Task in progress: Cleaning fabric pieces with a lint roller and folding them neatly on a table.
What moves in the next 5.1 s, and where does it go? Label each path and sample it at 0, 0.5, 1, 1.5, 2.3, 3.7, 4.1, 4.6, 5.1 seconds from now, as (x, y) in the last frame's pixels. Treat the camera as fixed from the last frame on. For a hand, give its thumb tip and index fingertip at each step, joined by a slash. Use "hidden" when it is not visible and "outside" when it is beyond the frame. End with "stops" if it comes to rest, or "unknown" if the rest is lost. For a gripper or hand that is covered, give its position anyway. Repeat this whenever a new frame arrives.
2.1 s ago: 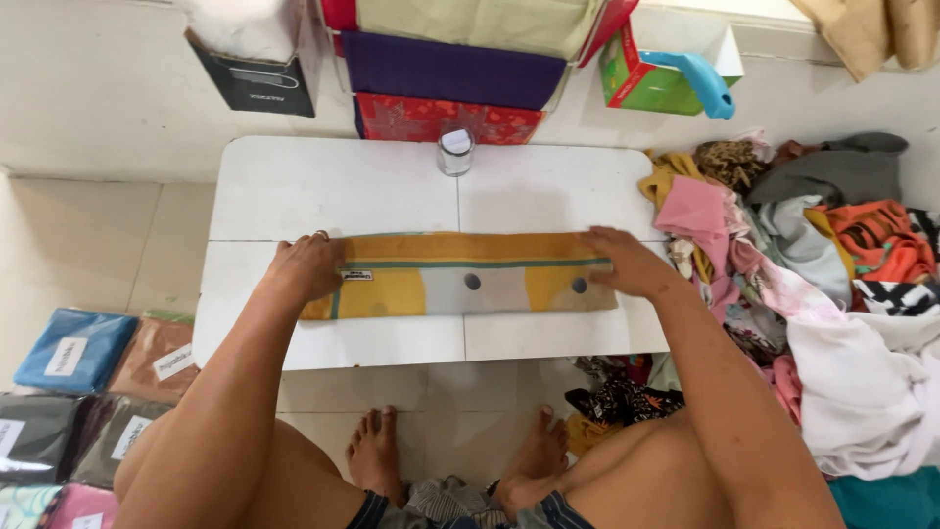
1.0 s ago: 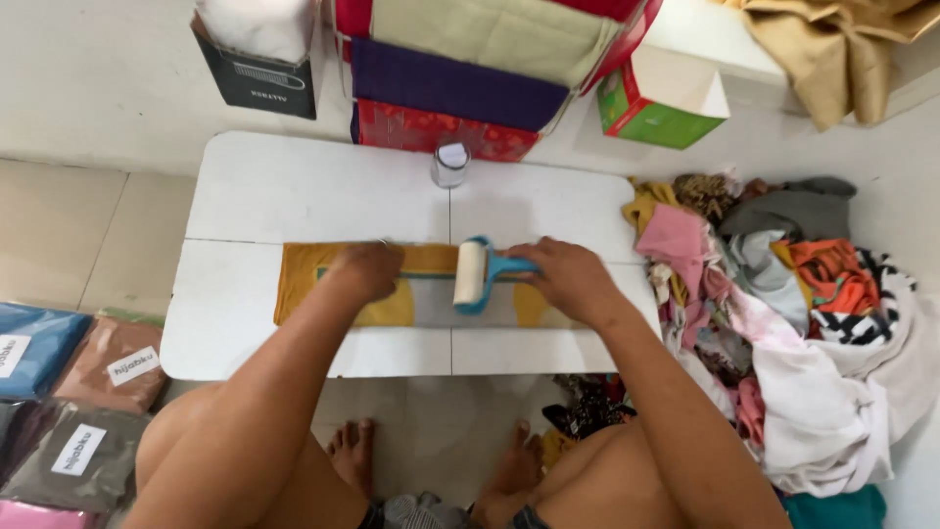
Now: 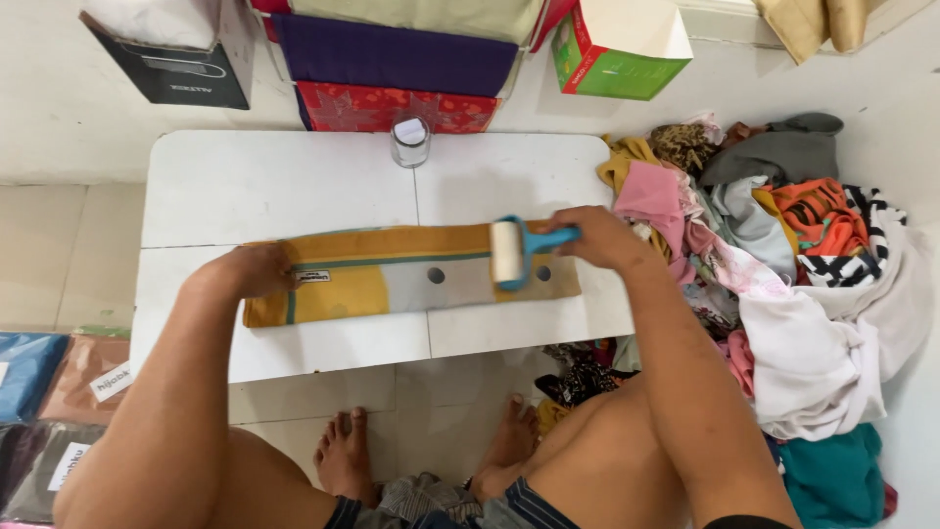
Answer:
blue lint roller: (524, 248) (584, 244) (588, 243) (543, 248) (437, 279) (364, 272) (349, 276) (351, 260) (291, 246)
left hand: (296, 286)/(286, 272) (296, 291)/(286, 273) (291, 294)/(281, 278) (291, 288)/(282, 273) (288, 290)/(280, 271) (276, 286)/(290, 252) (262, 287)/(270, 271) (250, 288)/(253, 255) (244, 253)/(248, 239)
right hand: (557, 256)/(545, 236) (616, 254)/(607, 231) (622, 252)/(611, 230) (575, 261)/(564, 235) (464, 291)/(461, 267) (377, 276)/(365, 257) (358, 278)/(356, 265) (365, 262)/(349, 241) (300, 250)/(283, 229)

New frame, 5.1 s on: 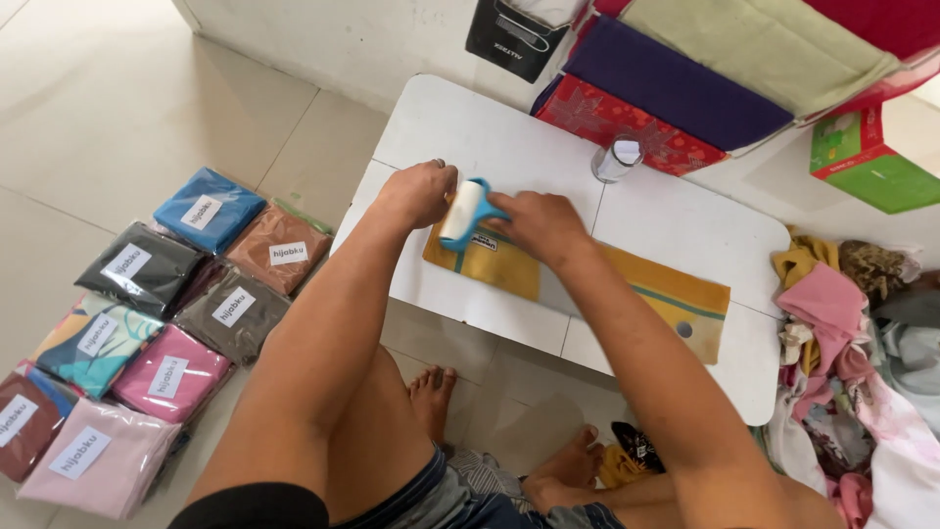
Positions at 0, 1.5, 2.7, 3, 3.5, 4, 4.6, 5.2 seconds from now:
yellow and grey patterned scarf: (576, 279) (576, 279) (559, 291) (585, 298) (661, 326) (582, 300) (569, 295) (555, 292)
blue lint roller: (476, 213) (915, 235) (920, 192) stops
left hand: (439, 203)/(447, 193) (440, 241)/(435, 209) (568, 259)/(560, 225) (624, 274)/(621, 249) (698, 320)/(681, 277) (547, 246)/(531, 256) (536, 271)/(523, 249) (571, 307)/(569, 260)
right hand: (496, 219)/(487, 197) outside (685, 315)/(703, 323) (707, 313)/(716, 327) (817, 337)/(815, 344) (573, 302)/(585, 266) (629, 302)/(642, 283) (583, 302)/(609, 271)

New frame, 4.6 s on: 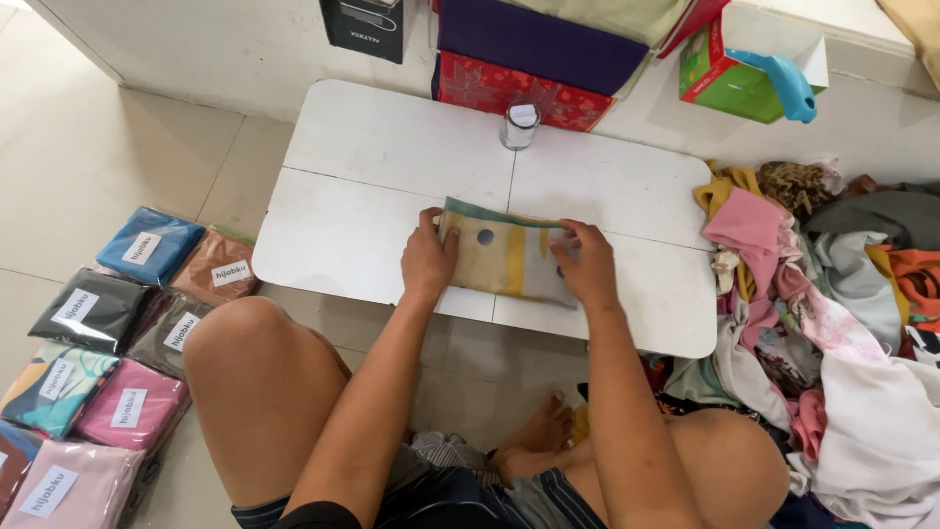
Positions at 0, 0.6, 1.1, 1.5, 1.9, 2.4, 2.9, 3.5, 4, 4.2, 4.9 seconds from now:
blue lint roller: (778, 78) (778, 78) (778, 78) (778, 78) (778, 78) (779, 78) (654, 77) (577, 250) (577, 246) (543, 240) (554, 239)
left hand: (453, 234)/(439, 215) (496, 262)/(490, 218) (490, 261)/(499, 222) (506, 267)/(513, 236) (506, 259)/(513, 225) (457, 249)/(459, 228) (446, 239)/(453, 222) (434, 256)/(451, 221) (431, 259)/(449, 217) (432, 258)/(449, 217) (440, 261)/(453, 239)
right hand: (548, 246)/(559, 225) (508, 256)/(531, 222) (583, 252)/(593, 224) (570, 242)/(568, 221) (554, 243)/(554, 239) (763, 90)/(876, 55) (677, 137)/(700, 89) (609, 260)/(593, 239) (610, 257)/(592, 234) (572, 255)/(557, 228) (586, 253)/(571, 226)

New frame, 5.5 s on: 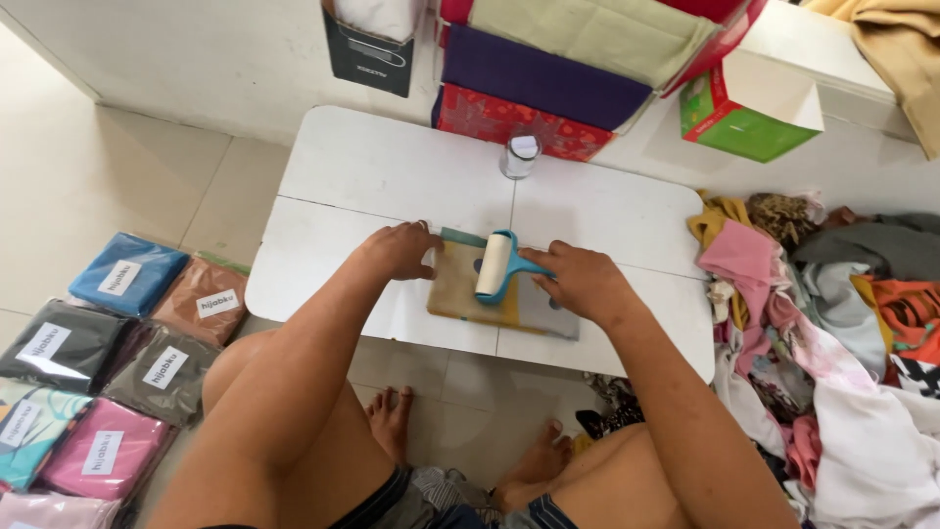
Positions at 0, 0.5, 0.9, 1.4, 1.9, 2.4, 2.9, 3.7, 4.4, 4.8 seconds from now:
blue lint roller: (508, 266) (472, 253) (483, 251) (455, 281) (522, 296) (581, 317) (559, 297) (581, 284) (459, 251) (475, 255)
left hand: (432, 276)/(440, 247) (421, 258)/(426, 230) (428, 266)/(428, 258) (425, 265)/(441, 243) (437, 296)/(448, 263) (440, 282)/(447, 256) (432, 283)/(450, 256) (439, 270)/(449, 251) (431, 243)/(439, 227) (423, 242)/(430, 233)
right hand: (539, 276)/(521, 251) (500, 255)/(483, 236) (509, 258)/(497, 232) (484, 295)/(468, 271) (557, 314)/(542, 287) (611, 331)/(606, 306) (586, 302)/(593, 293) (611, 287)/(605, 271) (485, 257)/(471, 238) (506, 262)/(490, 237)

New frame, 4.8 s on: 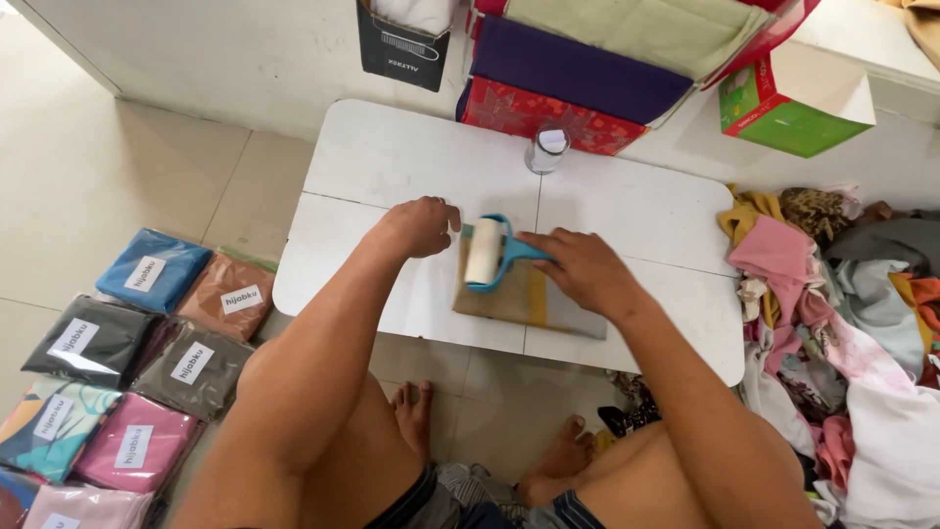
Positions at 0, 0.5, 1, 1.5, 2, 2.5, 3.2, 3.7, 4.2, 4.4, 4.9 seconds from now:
blue lint roller: (499, 251) (481, 284) (569, 300) (594, 312) (608, 294) (496, 289) (481, 254) (599, 288) (590, 303) (592, 256) (595, 304)
left hand: (445, 238)/(453, 228) (453, 237)/(472, 231) (453, 287)/(461, 265) (454, 277)/(463, 268) (446, 283)/(466, 256) (448, 254)/(460, 236) (457, 250)/(468, 236) (458, 269)/(471, 248) (450, 287)/(459, 278) (448, 288)/(457, 275) (452, 272)/(452, 261)
right hand: (536, 262)/(519, 235) (515, 299)/(501, 276) (612, 314)/(589, 290) (624, 331)/(625, 317) (636, 309)/(634, 290) (527, 303)/(510, 279) (512, 266)/(497, 244) (634, 303)/(616, 279) (622, 313)/(626, 301) (620, 274)/(622, 260) (624, 318)/(607, 296)

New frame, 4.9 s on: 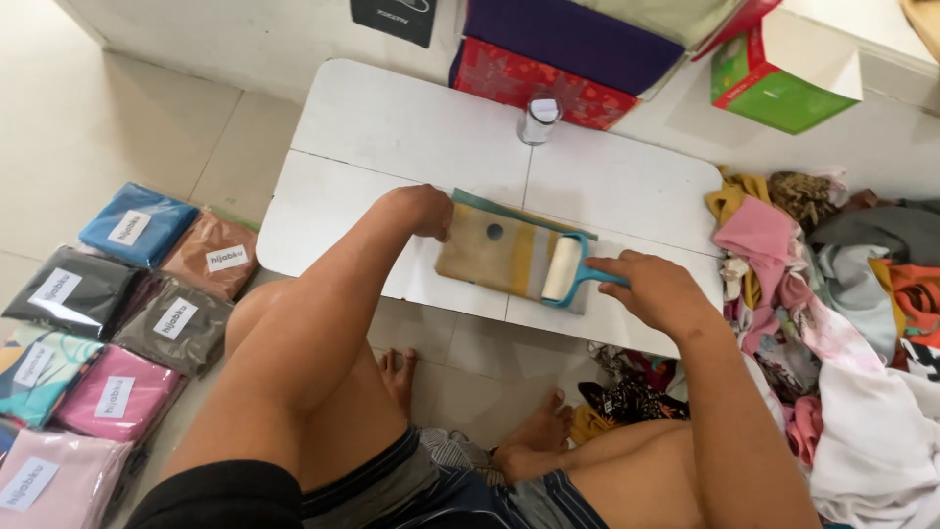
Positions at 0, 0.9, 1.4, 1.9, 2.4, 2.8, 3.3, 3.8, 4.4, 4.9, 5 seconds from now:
blue lint roller: (577, 270) (492, 221) (560, 239) (486, 227) (607, 263) (567, 281) (468, 259) (664, 284) (780, 81) (792, 106) (792, 106)
left hand: (442, 241)/(442, 231) (440, 191)/(447, 182) (445, 231)/(458, 224) (445, 220)/(448, 220) (433, 240)/(452, 234) (441, 223)/(449, 204) (436, 238)/(446, 214) (431, 234)/(434, 224) (464, 233)/(477, 202) (458, 237)/(477, 215) (459, 240)/(474, 221)
right hand: (604, 283)/(590, 263) (524, 227)/(506, 208) (591, 250)/(575, 228) (516, 238)/(498, 218) (648, 275)/(630, 254) (604, 293)/(586, 273) (501, 269)/(484, 249) (708, 307)/(697, 279) (802, 111)/(827, 77) (549, 259)/(554, 215) (550, 259)/(554, 231)

